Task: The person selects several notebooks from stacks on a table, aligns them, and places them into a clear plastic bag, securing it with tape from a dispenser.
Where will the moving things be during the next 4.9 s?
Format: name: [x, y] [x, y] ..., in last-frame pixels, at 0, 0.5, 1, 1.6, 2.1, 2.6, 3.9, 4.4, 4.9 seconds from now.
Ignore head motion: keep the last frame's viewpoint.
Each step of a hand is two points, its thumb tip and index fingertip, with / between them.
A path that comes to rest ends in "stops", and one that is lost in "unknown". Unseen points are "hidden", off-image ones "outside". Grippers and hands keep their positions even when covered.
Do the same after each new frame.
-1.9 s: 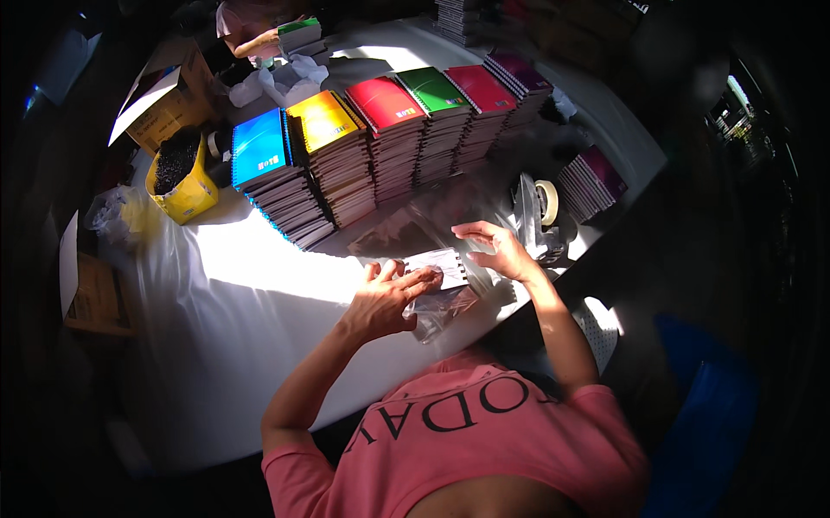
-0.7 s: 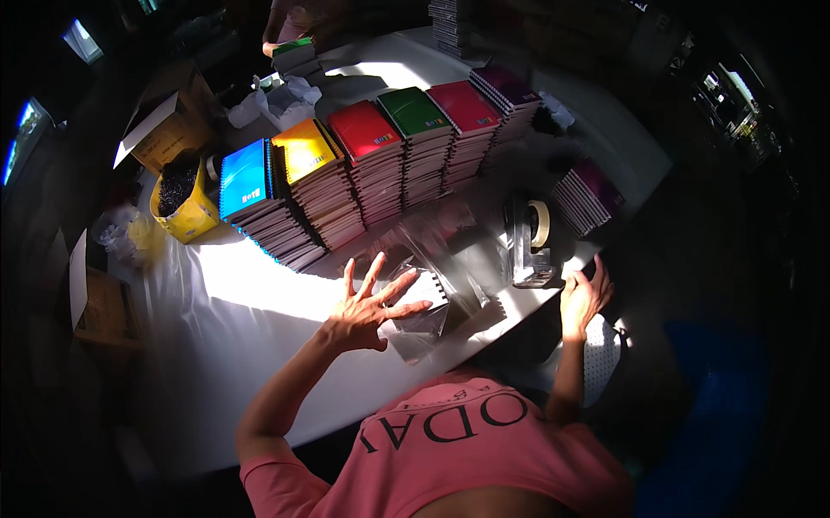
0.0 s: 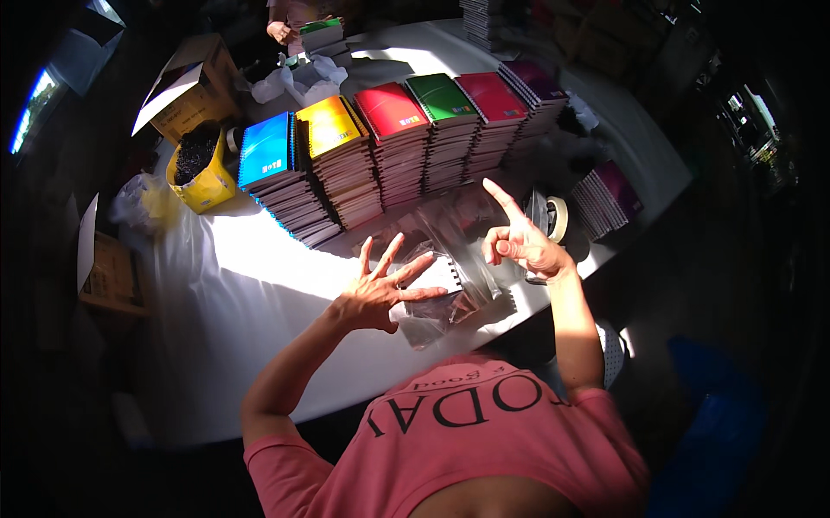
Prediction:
left hand: [385, 328]/[442, 294] [384, 328]/[442, 294] [382, 333]/[438, 295] [379, 335]/[435, 295] [376, 334]/[431, 294] [378, 338]/[431, 302] [385, 331]/[439, 298] [387, 329]/[446, 298] [424, 319]/[435, 294]
right hand: [494, 252]/[485, 187] [453, 263]/[450, 199] [531, 369]/[466, 204] [621, 251]/[617, 243] [564, 186]/[575, 185] [550, 202]/[570, 202] [562, 295]/[564, 292] [444, 274]/[442, 209] [448, 299]/[442, 298]

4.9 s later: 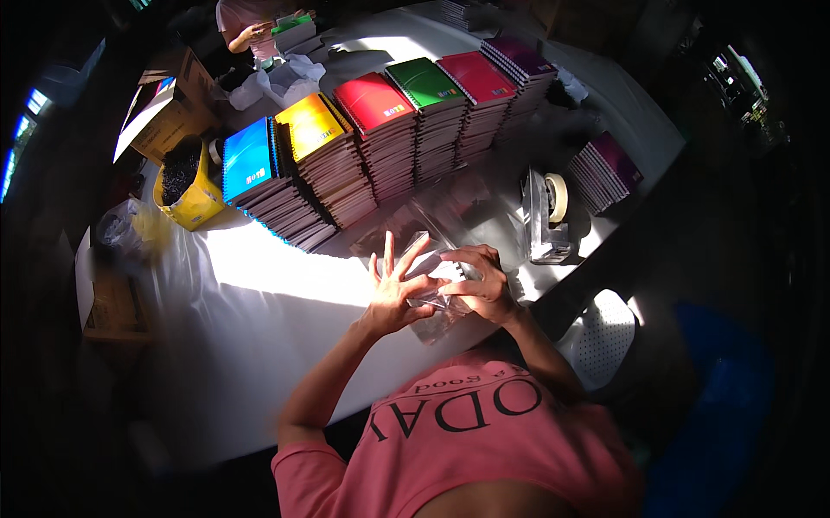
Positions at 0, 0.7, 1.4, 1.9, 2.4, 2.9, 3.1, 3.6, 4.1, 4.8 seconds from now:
plastic-wrapped notebook pack with purple cover: [438, 280] [432, 277] [437, 281] [438, 288] [434, 279] [433, 278] [432, 280] [437, 275] [438, 280] [538, 227]
left hand: [430, 312]/[439, 286] [425, 256]/[388, 222] [424, 268]/[421, 259] [434, 298]/[408, 245] [427, 300]/[437, 287] [429, 300]/[437, 291] [427, 302]/[434, 285] [434, 302]/[420, 270] [429, 306]/[433, 271] [546, 312]/[581, 317]
right hand: [452, 290]/[446, 290] [438, 283]/[423, 248] [437, 268]/[430, 258] [447, 270]/[441, 266] [568, 234]/[567, 235] [572, 260]/[562, 260] [584, 270]/[587, 270] [440, 281]/[432, 300] [437, 290]/[440, 313] [577, 239]/[562, 183]

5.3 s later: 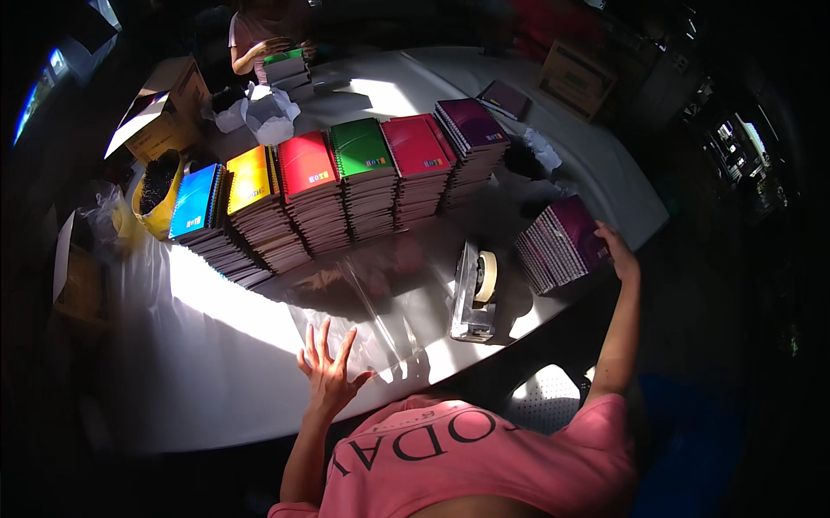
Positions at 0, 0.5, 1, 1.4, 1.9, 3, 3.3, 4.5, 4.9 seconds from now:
bundle of assorted spiral notebooks with blue cover: hidden [180, 216] [178, 240] [218, 333] [261, 312] [279, 291] [286, 298] [301, 285] [303, 283]
left hand: [369, 376]/[353, 332] [298, 358]/[252, 330] [190, 348]/[210, 318] [202, 336]/[221, 287] [236, 297]/[274, 270] [259, 307]/[296, 262] [265, 312]/[306, 257] [274, 307]/[315, 246] [282, 304]/[326, 246]
right hand: [595, 231]/[587, 217] [339, 202]/[327, 173] [211, 261]/[191, 240] [277, 210]/[279, 166] [252, 134]/[265, 130] [301, 341]/[290, 300] [380, 197]/[363, 150] [471, 165]/[435, 143] [437, 179]/[415, 142]

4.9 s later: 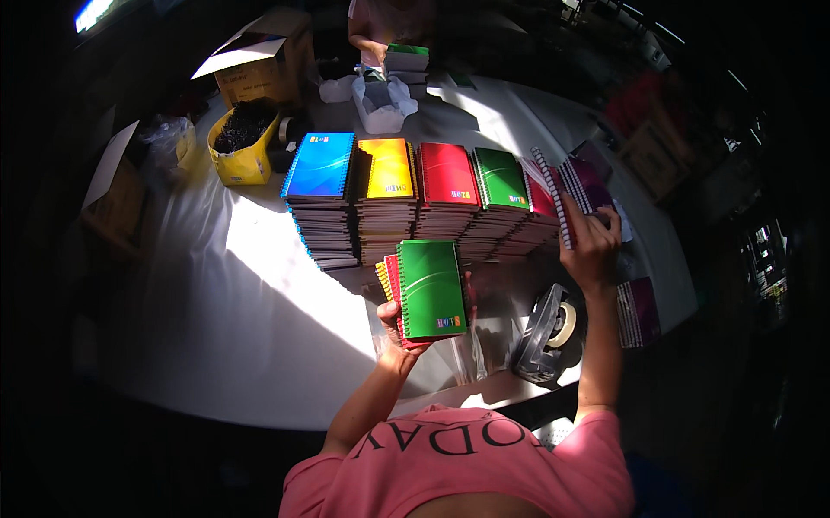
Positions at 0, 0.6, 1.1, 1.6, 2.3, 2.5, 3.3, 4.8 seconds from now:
bundle of assorted spiral notebooks with blue cover: [428, 290] [437, 312] [446, 294] [432, 328] [404, 373] [402, 359] [413, 363] [558, 349]
clear plastic wrapping sheet: [475, 339] [475, 339] [475, 339] [475, 339] [475, 339] [475, 339] [475, 339] [460, 327]
left hand: [394, 305]/[446, 258] [396, 317]/[439, 284] [403, 322]/[459, 272] [390, 329]/[438, 291] [330, 358]/[378, 349] [351, 372]/[337, 343] [421, 391]/[380, 340] [509, 322]/[516, 296]
right hand: [565, 231]/[564, 194] [441, 362]/[453, 297] [591, 233]/[594, 196] [477, 311]/[447, 302] [415, 387]/[425, 355] [409, 377]/[410, 343] [411, 389]/[414, 343] [545, 364]/[567, 331]

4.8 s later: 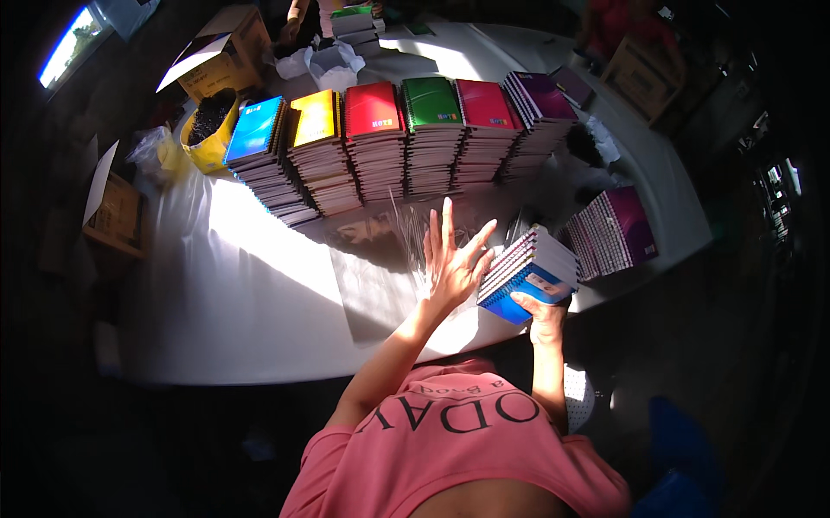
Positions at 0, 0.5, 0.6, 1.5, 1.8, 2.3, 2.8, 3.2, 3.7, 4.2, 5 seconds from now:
bundle of assorted spiral notebooks with blue cover: [529, 276] [535, 275] [527, 270] [421, 257] [409, 265] [396, 259] [398, 266] [404, 264] [398, 265] [399, 269] [411, 275]
clear plastic wrapping sheet: [415, 259] [408, 268] [403, 279] [394, 289] [398, 295] [399, 288] [394, 290] [406, 285] [406, 280] [398, 282] [399, 276]
left hand: [475, 252]/[476, 222] [367, 277]/[365, 259] [349, 280]/[344, 269] [362, 301]/[336, 257] [375, 299]/[345, 249] [405, 290]/[375, 233] [387, 280]/[377, 233] [396, 290]/[396, 253] [394, 287]/[400, 241] [393, 290]/[403, 254] [425, 300]/[405, 258]
right hand: [514, 293]/[540, 255] [520, 290]/[544, 255] [509, 285]/[529, 249] [414, 263]/[416, 253] [399, 269]/[406, 265] [394, 264]/[413, 236] [398, 251]/[424, 228] [449, 264]/[474, 240] [437, 268]/[445, 256] [418, 258]/[388, 236] [411, 271]/[405, 262]

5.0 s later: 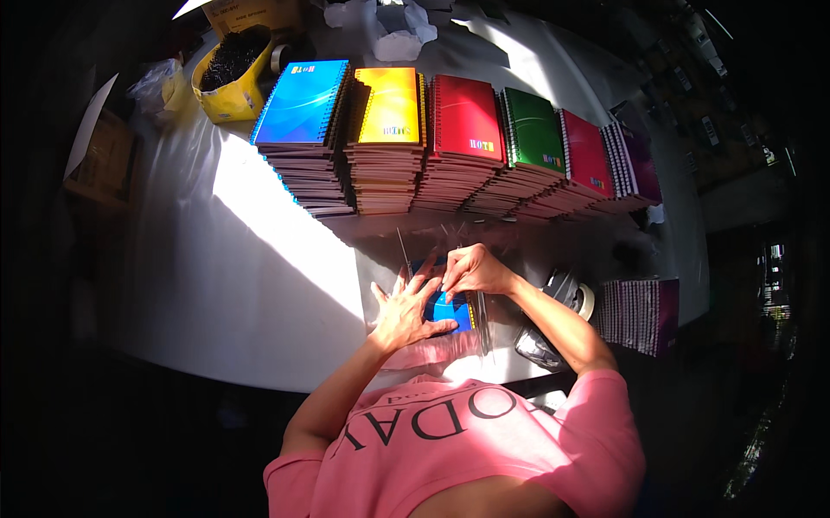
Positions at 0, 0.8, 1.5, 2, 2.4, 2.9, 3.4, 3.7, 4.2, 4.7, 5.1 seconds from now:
bundle of assorted spiral notebooks with blue cover: [444, 300] [441, 294] [439, 295] [439, 298] [438, 292] [404, 315] [402, 313] [401, 315] [403, 310] stops
clear plastic wrapping sheet: [441, 311] [428, 319] [426, 319] [427, 326] [437, 309] [399, 336] [398, 330] stops
left hand: [456, 332]/[439, 279] [436, 305]/[433, 274] [433, 300]/[430, 267] [438, 301]/[427, 258] [444, 329]/[382, 261] [405, 358]/[363, 314] [372, 344]/[406, 325] [373, 355]/[403, 341] [351, 230]/[363, 207] [371, 364]/[403, 318] [359, 359]/[402, 321]
right hand: [449, 301]/[444, 290] [490, 310]/[520, 273] [549, 363]/[553, 359] [426, 289]/[457, 225] [442, 302]/[465, 259] [413, 340]/[445, 289] [421, 338]/[415, 314] [412, 343]/[397, 324] [410, 340]/[393, 325] [563, 343]/[569, 336] [561, 348]/[555, 343]

